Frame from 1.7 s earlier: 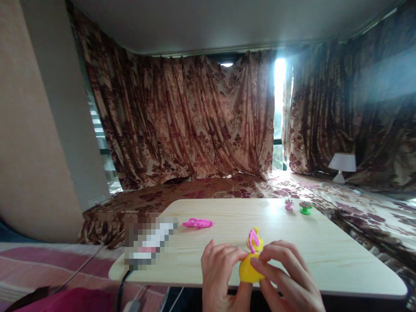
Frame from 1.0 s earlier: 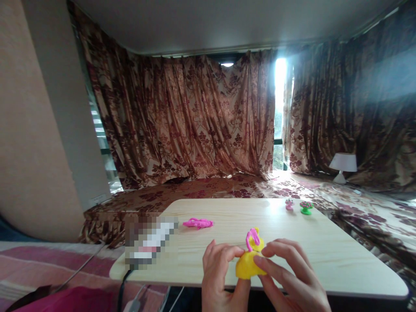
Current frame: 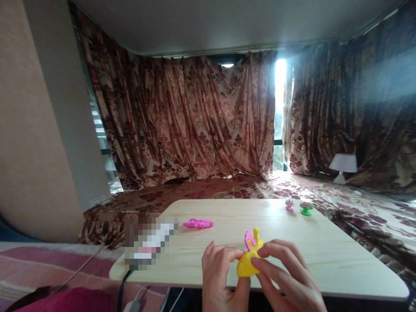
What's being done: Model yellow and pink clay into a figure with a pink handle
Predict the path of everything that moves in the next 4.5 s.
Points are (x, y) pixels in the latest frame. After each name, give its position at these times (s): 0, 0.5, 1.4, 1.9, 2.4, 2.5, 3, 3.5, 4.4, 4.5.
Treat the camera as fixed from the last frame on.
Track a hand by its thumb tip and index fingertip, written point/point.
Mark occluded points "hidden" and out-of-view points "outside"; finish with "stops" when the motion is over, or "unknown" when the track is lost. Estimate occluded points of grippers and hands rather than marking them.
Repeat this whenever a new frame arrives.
yellow clay dome with pink handle: (248, 264) (251, 267) (252, 266) (260, 275) (265, 283) (265, 282) (248, 259) (249, 263) stops
left hand: (241, 266)/(246, 260) (240, 273)/(249, 260) (240, 270)/(247, 260) (253, 272)/(253, 264) (260, 283)/(259, 268) (260, 281)/(259, 268) (241, 264)/(239, 255) (239, 268)/(247, 257) (240, 270)/(244, 260) (239, 269)/(242, 260)
right hand: (266, 268)/(255, 264) (271, 269)/(260, 269) (271, 266)/(259, 258) (281, 257)/(273, 246) (270, 246)/(266, 253) (272, 246)/(268, 252) (262, 270)/(252, 253) (264, 267)/(257, 262) (268, 267)/(259, 262) (267, 267)/(259, 259)

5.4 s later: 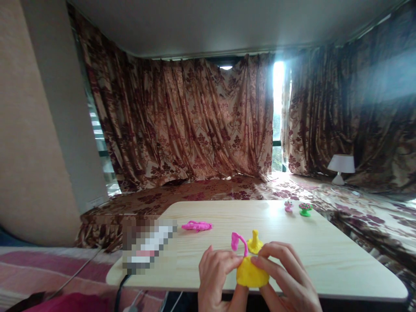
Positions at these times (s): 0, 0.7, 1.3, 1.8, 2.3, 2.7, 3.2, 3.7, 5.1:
yellow clay dome with pink handle: (251, 271) (251, 271) (246, 261) (248, 264) (249, 268) (246, 260) (244, 254) (247, 256) (256, 231)
left hand: (240, 271)/(245, 263) (242, 273)/(244, 265) (240, 265)/(243, 252) (237, 267)/(244, 258) (241, 269)/(244, 262) (238, 266)/(240, 257) (240, 259)/(237, 256) (246, 256)/(241, 248) (251, 225)/(251, 224)
right hand: (268, 270)/(255, 265) (266, 268)/(257, 264) (261, 265)/(252, 255) (260, 266)/(253, 255) (264, 269)/(255, 266) (267, 266)/(258, 261) (258, 270)/(250, 261) (262, 249)/(251, 246) unknown

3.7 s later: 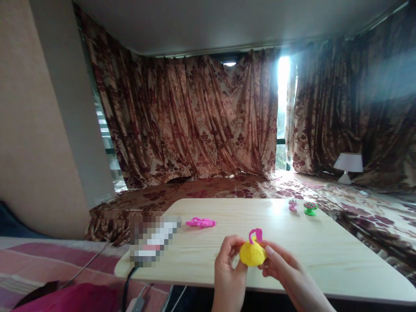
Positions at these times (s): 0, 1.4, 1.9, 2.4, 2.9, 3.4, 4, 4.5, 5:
yellow clay dome with pink handle: (252, 253) (260, 229) (260, 229) (260, 232) stops
left hand: (251, 254)/(246, 245) (255, 223)/(255, 222) (255, 224)/(255, 223) unknown

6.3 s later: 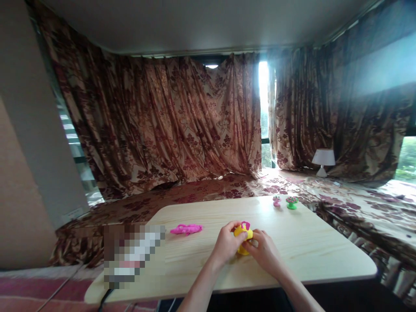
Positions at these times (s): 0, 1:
yellow clay dome with pink handle: (243, 231) (303, 208)
yellow clay base with stem: (243, 249) (301, 219)
left hand: (245, 230)/(245, 224) (221, 245)/(217, 235)
right hand: (245, 242)/(245, 237) (306, 211)/(306, 208)

